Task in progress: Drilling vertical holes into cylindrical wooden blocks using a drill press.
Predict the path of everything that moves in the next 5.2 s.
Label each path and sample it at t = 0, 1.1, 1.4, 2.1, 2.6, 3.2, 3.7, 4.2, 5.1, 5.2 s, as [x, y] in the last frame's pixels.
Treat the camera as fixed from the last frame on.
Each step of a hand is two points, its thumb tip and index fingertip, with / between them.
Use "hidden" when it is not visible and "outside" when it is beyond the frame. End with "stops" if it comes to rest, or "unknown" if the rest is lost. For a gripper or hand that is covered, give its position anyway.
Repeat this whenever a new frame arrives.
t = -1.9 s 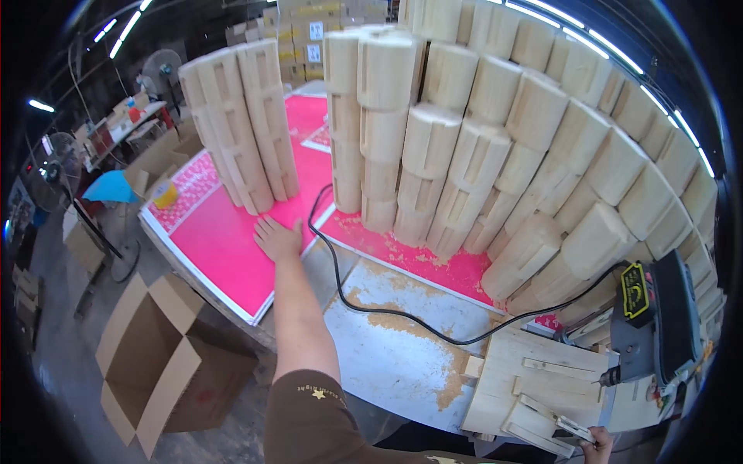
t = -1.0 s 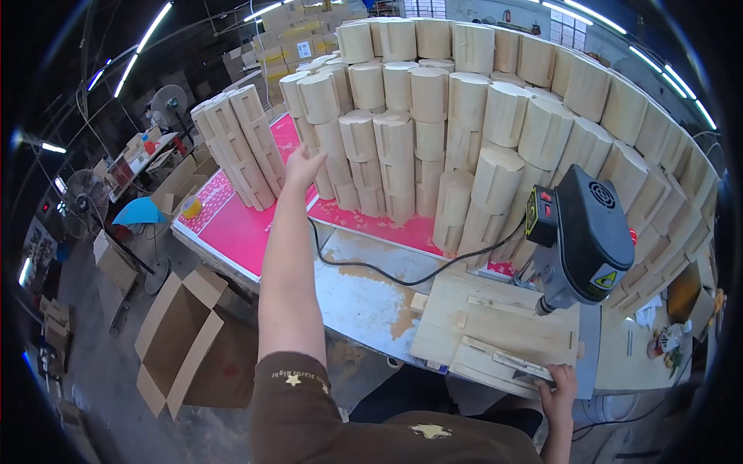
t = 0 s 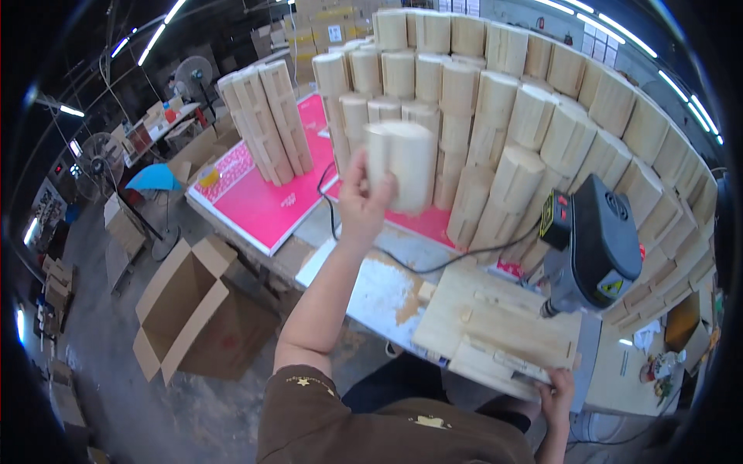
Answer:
grooved cylindrical wooden block: [401, 166] [479, 337] [483, 336] [515, 345] [509, 316] [509, 315] [510, 318] [530, 328] [519, 325] [519, 324]
wooden jig with guide arm: [502, 367] [520, 353] [522, 357] [533, 359] [536, 333] [536, 329] [540, 334] [560, 345] [541, 334] [539, 336]
drill press lever with red knob: [641, 251] [641, 251] [641, 251] [641, 251] [641, 251] [628, 302] [576, 344] [639, 246] [589, 347] [610, 340]
left hand: [391, 178]/[369, 150] [474, 324]/[479, 310] [479, 316]/[481, 304] [485, 352]/[482, 326] [477, 335]/[483, 310] [476, 330]/[482, 315] [478, 335]/[482, 315] [492, 344]/[499, 322] [486, 339]/[491, 324] [486, 338]/[492, 322]
right hand: [539, 388]/[547, 375] [548, 353]/[554, 337] [546, 359]/[553, 342] [543, 363]/[551, 347] [547, 331]/[555, 314] [625, 287]/[623, 290] [568, 339]/[568, 330] [635, 234]/[631, 242] [568, 340]/[572, 335] [587, 325]/[591, 322]

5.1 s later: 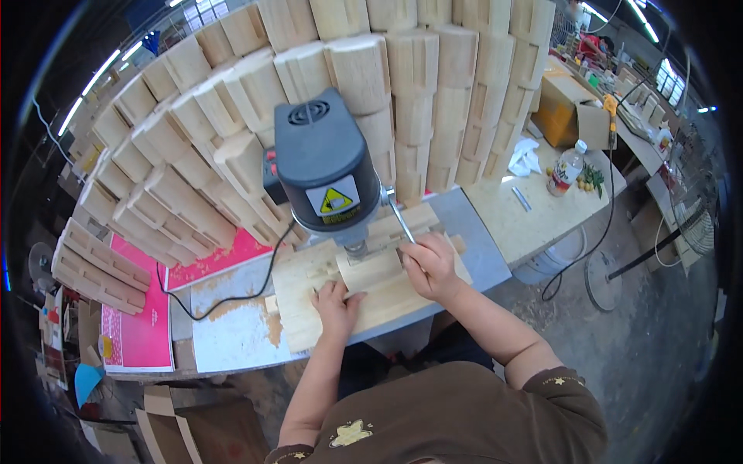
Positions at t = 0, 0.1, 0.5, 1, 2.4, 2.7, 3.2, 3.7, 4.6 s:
grooved cylindrical wooden block: [370, 266] [369, 264] [375, 259] [320, 303] [356, 266] [355, 267] [354, 267] [360, 266] [376, 261]
wooden jig with guide arm: [406, 251] [406, 253] [416, 247] [393, 279] [392, 258] [397, 255] [397, 254] [400, 255] [411, 250]
drill press lever with red knob: [418, 251] [422, 233] [388, 123] [389, 123] [389, 123] [397, 122] [417, 236] [428, 229] [416, 244]
left hand: [361, 295]/[352, 281] [361, 294]/[352, 279] [368, 285]/[356, 271] [315, 324]/[305, 314] [350, 298]/[333, 279] [351, 300]/[333, 279] [347, 299]/[337, 286] [351, 299]/[339, 283] [367, 292]/[354, 275]
right hand: [409, 250]/[406, 244] [405, 228]/[406, 223] [389, 147]/[387, 131] [430, 264]/[425, 248] [399, 251]/[392, 231] [404, 131]/[405, 117] [417, 230]/[416, 227] [423, 219]/[421, 210] [408, 249]/[406, 241]

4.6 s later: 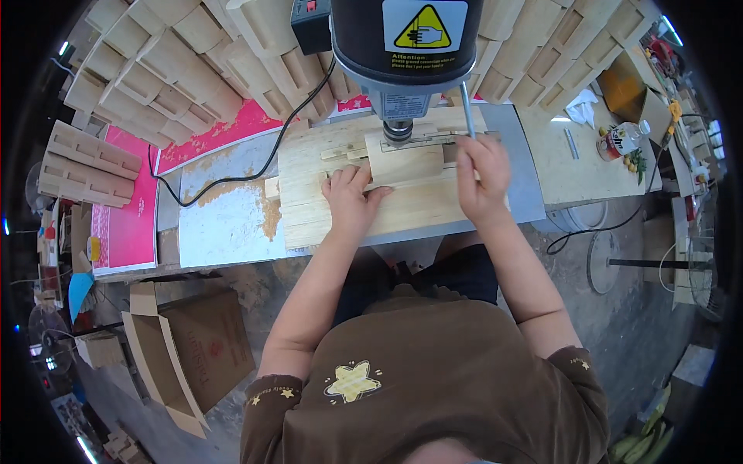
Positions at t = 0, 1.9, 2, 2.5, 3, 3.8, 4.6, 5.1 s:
grooved cylindrical wooden block: [405, 157] [343, 221] [352, 213] [395, 177] [377, 158] [380, 158] [405, 156] [405, 154]
wooden jig with guide arm: [449, 154] [423, 208] [426, 205] [444, 178] [432, 155] [434, 154] [457, 151] [452, 151]
drill press lever with red knob: [475, 147] hidden hidden outside outside [480, 143] [526, 71] [476, 146]
left hand: [387, 191]/[376, 168] [319, 206]/[320, 226] [332, 202]/[331, 217] [385, 220]/[359, 182] [365, 193]/[352, 172] [369, 196]/[353, 167] [391, 188]/[375, 164] [394, 189]/[374, 158]
right hand: [461, 151]/[462, 140] [463, 197]/[465, 180] [463, 195]/[463, 177] [459, 176]/[456, 151] [477, 80]/[488, 52] [460, 147]/[459, 136] [504, 48]/[504, 61] [460, 149]/[460, 140]

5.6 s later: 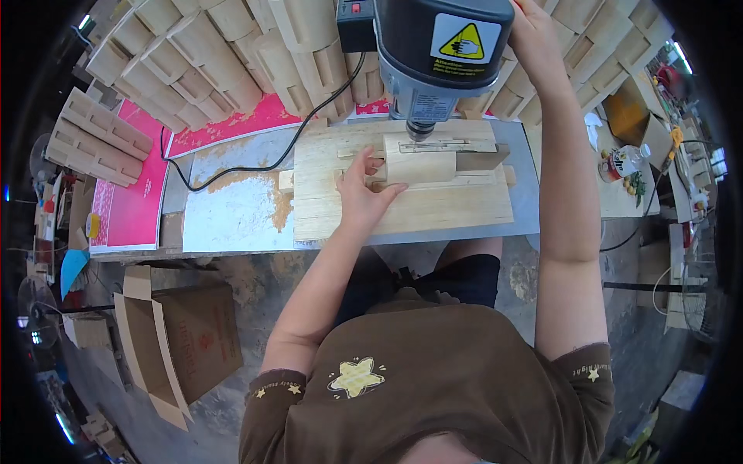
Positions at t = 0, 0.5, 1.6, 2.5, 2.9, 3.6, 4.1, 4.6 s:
grooved cylindrical wooden block: [420, 159] [410, 166] [196, 220] [135, 168] stops
grooved cylindrical wooden block: [197, 37] [197, 37] [197, 37] [197, 37] [197, 37] [196, 35] [184, 41] [270, 167]
wooden jig with guide arm: [469, 160] [457, 170] [433, 203] [440, 212] [432, 209] [417, 206] [413, 208] [412, 212]
left hand: [404, 189]/[376, 152] [389, 194]/[342, 145] [219, 226]/[185, 221] [143, 165]/[127, 188] [195, 65]/[166, 68] [224, 34]/[177, 52] [207, 34]/[167, 56] [252, 165]/[235, 142]
right hand: outside/[488, 8] [473, 172]/[474, 151] [484, 204]/[485, 184] [490, 221]/[493, 198] [486, 220]/[489, 195] [470, 216]/[474, 190] [464, 215]/[468, 190] [463, 211]/[467, 188]

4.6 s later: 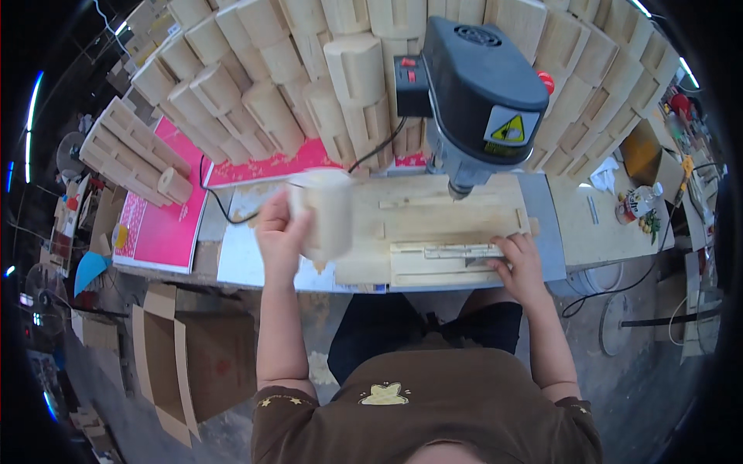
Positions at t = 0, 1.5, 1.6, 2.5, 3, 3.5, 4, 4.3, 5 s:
grooved cylindrical wooden block: [322, 213] [412, 265] [409, 265] [434, 212] [434, 214] [414, 218] [407, 217] [447, 215] [454, 212]
wooden jig with guide arm: [447, 262] [466, 265] [464, 266] [475, 216] [481, 215] [456, 218] [441, 218] [495, 213] [494, 215]
drill press lever with red knob: [544, 84] [544, 84] [544, 84] [550, 88] [552, 91] [517, 212] [525, 185] [527, 69] [517, 210]
left hand: [304, 210]/[288, 185] [346, 212]/[351, 203] [351, 230]/[356, 221] [414, 248]/[403, 216] [409, 245]/[403, 223] [395, 243]/[392, 231] [395, 246]/[390, 232] [430, 242]/[421, 223] [432, 243]/[426, 216]
right hand: [493, 262]/[497, 241] [468, 266]/[475, 247] [468, 267]/[476, 246] [478, 213]/[484, 191] [530, 69]/[522, 77] [504, 212]/[508, 205] [516, 173]/[524, 180] [522, 64]/[522, 73] [507, 212]/[505, 204]

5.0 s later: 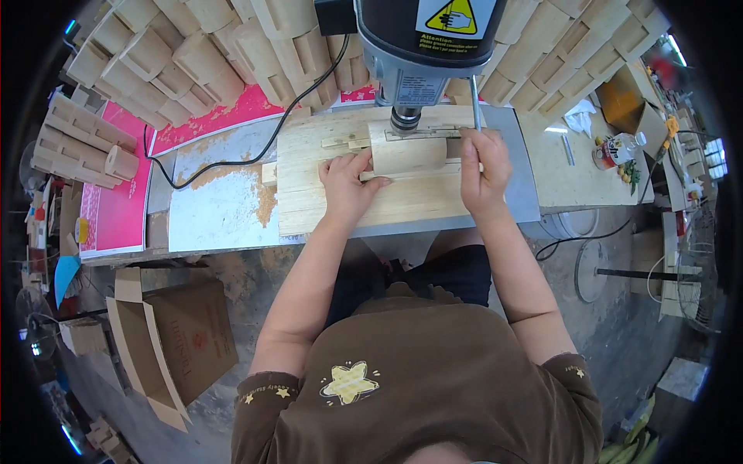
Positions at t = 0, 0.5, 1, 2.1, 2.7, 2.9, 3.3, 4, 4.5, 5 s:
grooved cylindrical wooden block: [407, 147] [407, 147] [390, 166] [374, 184] [402, 154] [387, 147] [382, 148] [379, 150] [379, 150] [402, 148]
wooden jig with guide arm: [454, 148] [460, 148] [443, 168] [435, 193] [449, 162] [434, 148] [435, 148] [436, 148] [434, 148] [457, 146]
drill press lever with red knob: [479, 142] [518, 2] outside hidden hidden hidden hidden [501, 134] [534, 80] [535, 48]
left hand: [385, 182]/[376, 153] [387, 182]/[374, 153] [374, 199]/[359, 181] [351, 211]/[327, 189] [382, 200]/[362, 163] [368, 185]/[350, 156] [360, 187]/[347, 159] [357, 186]/[346, 163] [360, 187]/[349, 162] [383, 183]/[371, 155]
right hand: [467, 142]/[464, 132] outside [466, 165]/[466, 147] [468, 193]/[470, 172] [461, 160]/[463, 137] [446, 146]/[447, 123] [525, 19]/outside [483, 136]/[485, 125] [511, 69]/[509, 59] [510, 30]/[508, 33]

